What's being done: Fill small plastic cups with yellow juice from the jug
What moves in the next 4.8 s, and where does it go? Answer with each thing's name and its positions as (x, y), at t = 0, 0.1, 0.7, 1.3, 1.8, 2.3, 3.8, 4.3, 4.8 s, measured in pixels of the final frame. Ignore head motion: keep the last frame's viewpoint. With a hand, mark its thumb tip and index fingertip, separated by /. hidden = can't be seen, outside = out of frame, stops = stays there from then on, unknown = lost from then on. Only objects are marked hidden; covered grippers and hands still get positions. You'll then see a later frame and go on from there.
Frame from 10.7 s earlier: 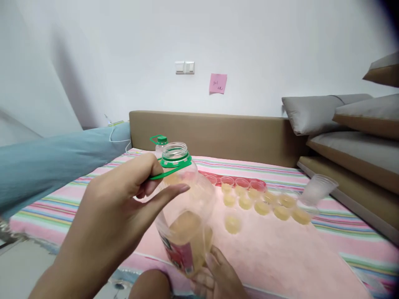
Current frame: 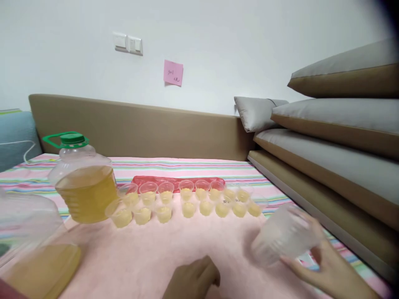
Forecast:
stack of clear plastic cups: (284, 237) (256, 244) (205, 247) (206, 245) (205, 246) (205, 247) (203, 248) (203, 248) (209, 247)
right hand: (279, 250)/(290, 210) (254, 260)/(263, 215) (203, 271)/(210, 222) (206, 290)/(216, 219) (208, 257)/(224, 215) (210, 253)/(226, 213) (231, 246)/(242, 218) (206, 274)/(222, 219) (204, 274)/(220, 212)

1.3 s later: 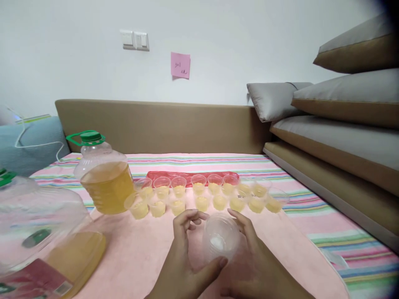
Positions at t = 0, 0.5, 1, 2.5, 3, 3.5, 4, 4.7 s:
stack of clear plastic cups: (221, 239) (221, 240) (221, 241) (217, 242) (218, 241) (224, 241) (224, 234) (331, 199)
left hand: (220, 255)/(194, 213) (221, 254)/(197, 215) (220, 254)/(198, 216) (217, 275)/(199, 213) (216, 269)/(202, 214) (218, 272)/(200, 211) (218, 270)/(196, 206) (210, 239)/(209, 218)
right hand: (222, 283)/(230, 213) (224, 251)/(240, 209) (226, 247)/(243, 207) (248, 241)/(259, 213) (222, 267)/(238, 213) (220, 267)/(235, 206) (230, 262)/(248, 198) (319, 206)/(376, 193)

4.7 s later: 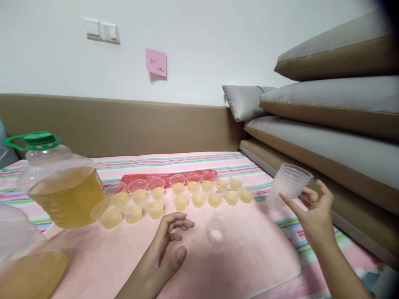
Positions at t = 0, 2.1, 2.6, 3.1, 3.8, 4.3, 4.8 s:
stack of clear plastic cups: (287, 188) (285, 194) (287, 194) (285, 197) stops
empty clear plastic cup: (218, 231) (218, 231) (218, 231) (218, 231) (218, 232) (193, 231) (184, 235)
left hand: (181, 240)/(182, 219) (189, 255)/(189, 231) (190, 249)/(190, 230) (188, 235)/(186, 260) (183, 235)/(182, 246) (146, 240)/(149, 250) (135, 251)/(141, 241)
right hand: (279, 195)/(317, 180) (277, 202)/(308, 192) (277, 203)/(307, 194) (297, 202)/(315, 196) (219, 235)/(226, 210) (194, 237)/(204, 207) (186, 239)/(197, 207)

